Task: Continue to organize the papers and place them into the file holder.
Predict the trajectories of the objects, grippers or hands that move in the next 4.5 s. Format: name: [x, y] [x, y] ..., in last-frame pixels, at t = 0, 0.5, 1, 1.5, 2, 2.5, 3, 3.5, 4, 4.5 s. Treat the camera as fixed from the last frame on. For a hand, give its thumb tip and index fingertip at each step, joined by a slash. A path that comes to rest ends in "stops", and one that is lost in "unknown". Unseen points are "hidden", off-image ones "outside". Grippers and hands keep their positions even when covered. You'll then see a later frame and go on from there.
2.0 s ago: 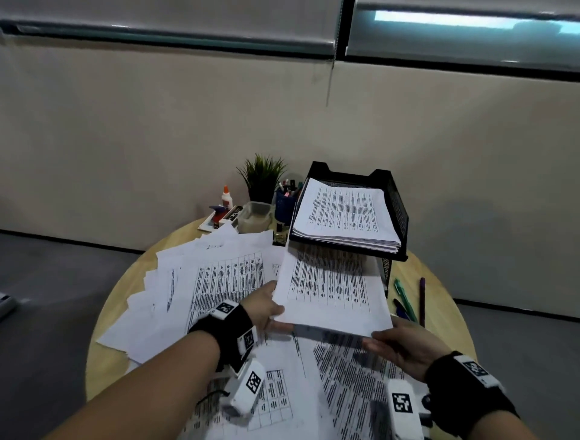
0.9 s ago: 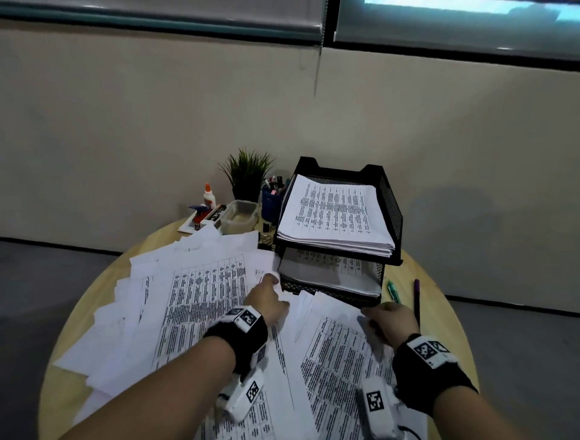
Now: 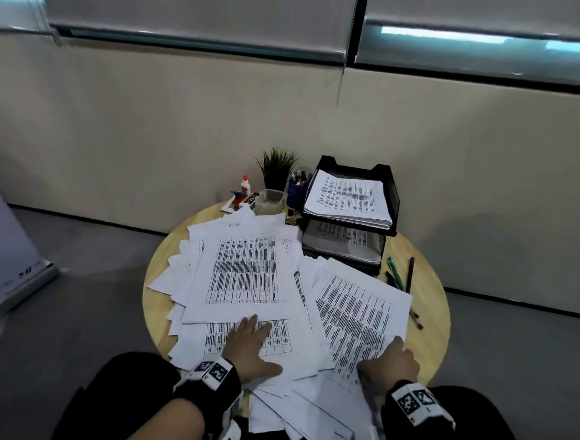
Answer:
stack of printed papers: [353, 319] [351, 323] [358, 289] [376, 244] [355, 253] [334, 323] [330, 327] [329, 324] [328, 328] [318, 324]
left hand: [281, 367]/[269, 317] [271, 342]/[258, 307] [266, 338]/[249, 308] [268, 350]/[256, 323] [247, 338]/[223, 307] [219, 333]/[197, 308] [222, 308]/[216, 298] [244, 314]/[241, 310] [263, 331]/[264, 326] [269, 353]/[273, 336]
right hand: [362, 366]/[392, 349] [377, 348]/[376, 338] [400, 313]/[393, 298] [424, 253]/[412, 247] [394, 283]/[386, 271] [369, 343]/[368, 328] [368, 342]/[377, 332] [378, 346]/[383, 329] [371, 356]/[379, 336] [357, 343]/[359, 325]

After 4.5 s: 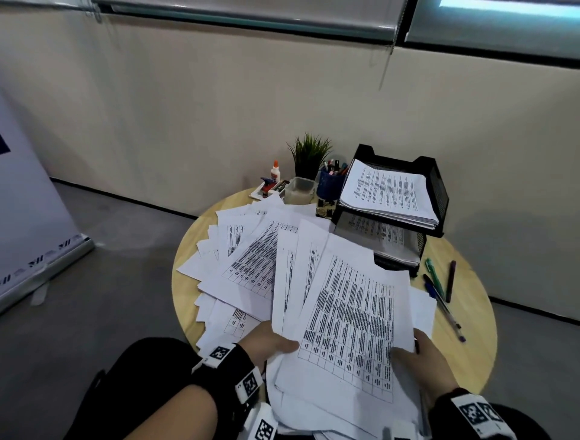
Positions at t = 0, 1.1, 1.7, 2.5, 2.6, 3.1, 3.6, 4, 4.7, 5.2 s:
stack of printed papers: [349, 325] [365, 242] [367, 258] [376, 274] [378, 274] [377, 277] [377, 275] [377, 261] [371, 301] [368, 323]
left hand: [299, 352]/[301, 333] [316, 270]/[307, 253] [339, 241]/[329, 228] [341, 173]/[337, 201] [342, 148]/[336, 191] [348, 217]/[339, 205] [352, 267]/[333, 258] [339, 299]/[327, 289] [294, 335]/[272, 290] [289, 299]/[296, 305]
right hand: [392, 350]/[395, 330] [390, 283]/[395, 272] [398, 257]/[409, 237] [415, 256]/[418, 235] [419, 253]/[420, 234] [437, 248]/[421, 235] [410, 272]/[415, 252] [399, 313]/[399, 305] unknown

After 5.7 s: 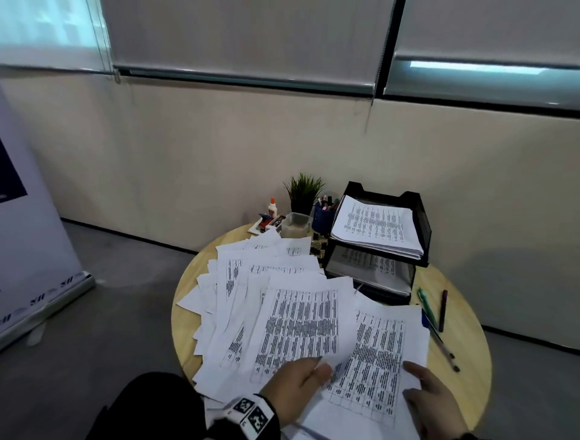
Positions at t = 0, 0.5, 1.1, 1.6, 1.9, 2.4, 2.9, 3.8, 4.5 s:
stack of printed papers: [370, 358] [357, 362] [371, 376] [350, 367] [350, 359] [355, 301] [361, 312] [364, 303] [357, 337]
left hand: [330, 363]/[335, 375] [305, 334]/[314, 334] [347, 372]/[354, 358] [387, 414]/[383, 409] [303, 347]/[281, 331] [319, 319]/[313, 305] [337, 286]/[326, 273] [329, 335]/[309, 331] [311, 394]/[321, 370]
right hand: [405, 399]/[397, 370] [414, 399]/[398, 373] [402, 395]/[390, 380] [391, 414]/[385, 394] [400, 395]/[392, 367] [382, 335]/[383, 321] [396, 303]/[402, 285] [377, 350]/[377, 345] [383, 372]/[384, 360]

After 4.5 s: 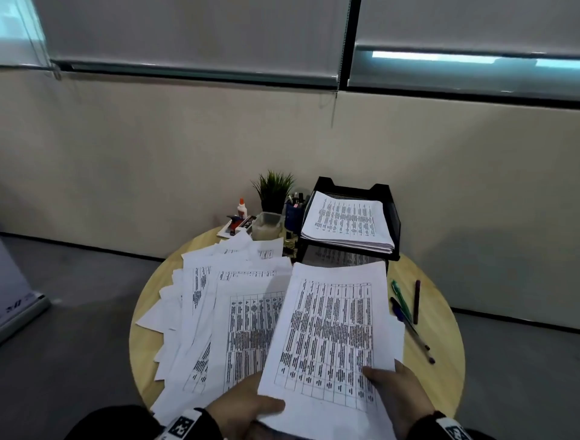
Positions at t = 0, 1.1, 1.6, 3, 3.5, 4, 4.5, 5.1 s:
stack of printed papers: [330, 343] [343, 252] [339, 254] [316, 268] stops
stack of printed papers: [249, 336] [249, 336] [249, 336] [267, 350] [271, 345] [273, 353] [282, 356] [287, 356]
left hand: [284, 411]/[295, 381] [311, 268]/[308, 262] [309, 272]/[306, 271] [235, 356]/[216, 344] [242, 353]/[229, 343] [248, 361]/[247, 366] [260, 378]/[261, 365] [258, 379]/[256, 367]
right hand: [359, 374]/[360, 361] [376, 291]/[375, 283] [373, 286]/[373, 291] [338, 410]/[333, 402] [333, 383]/[332, 380] [340, 391]/[339, 387] [359, 384]/[376, 373] [357, 375]/[376, 379]

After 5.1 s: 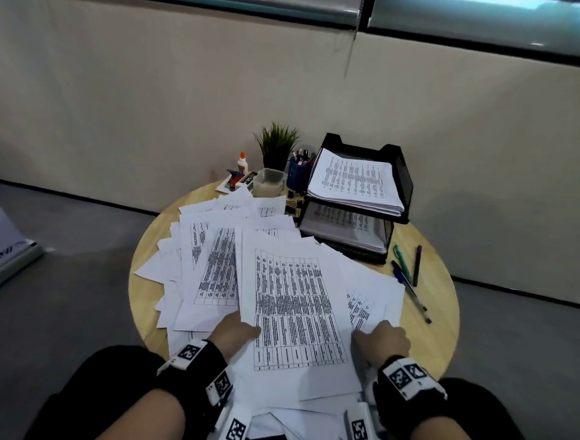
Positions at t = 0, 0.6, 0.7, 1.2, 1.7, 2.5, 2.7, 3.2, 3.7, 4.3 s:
stack of printed papers: [295, 310] [287, 305] [287, 310] [284, 333] [317, 336] [326, 325] [333, 329] [333, 334] [337, 332] [317, 328]
left hand: [260, 330]/[257, 319] [250, 321]/[249, 312] [252, 324]/[246, 313] [262, 314]/[254, 318] [265, 322]/[266, 315] [241, 300]/[236, 293] [213, 306]/[188, 297] [200, 299]/[202, 295] [189, 292]/[191, 291] [273, 370]/[263, 359]
right hand: [356, 331]/[374, 335] [410, 301]/[406, 296] [426, 275]/[420, 270] [458, 201]/[455, 187] [352, 308]/[365, 301] [363, 334]/[364, 319] [368, 336]/[367, 321] [369, 345]/[369, 338] [366, 344]/[367, 334] [350, 330]/[370, 325]

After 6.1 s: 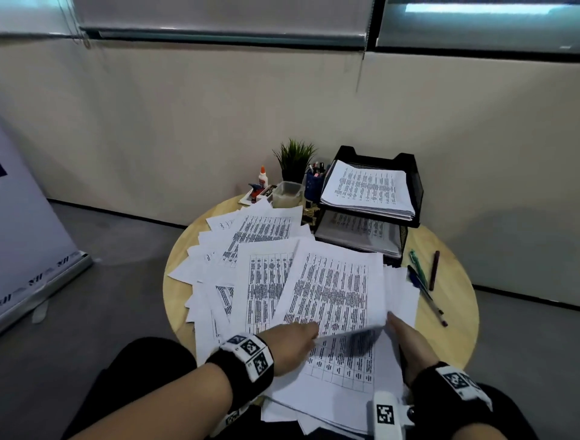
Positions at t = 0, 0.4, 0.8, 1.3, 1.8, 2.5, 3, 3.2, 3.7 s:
stack of printed papers: [340, 331] [342, 320] [331, 292] [341, 217] [354, 241] [342, 259] [342, 263] [345, 251] [343, 257]
left hand: [317, 342]/[312, 343] [326, 340]/[312, 342] [297, 291]/[289, 297] [313, 214]/[304, 215] [323, 207]/[313, 207] [321, 224]/[311, 212] [314, 230]/[309, 219] [320, 218]/[312, 207] [315, 215]/[312, 204]
right hand: [380, 312]/[379, 317] [376, 342]/[373, 327] [372, 328]/[364, 305] [376, 243]/[380, 229] [392, 229]/[393, 216] [444, 183]/[425, 194] [382, 264]/[383, 248] [377, 245]/[382, 228] [417, 189]/[400, 200]

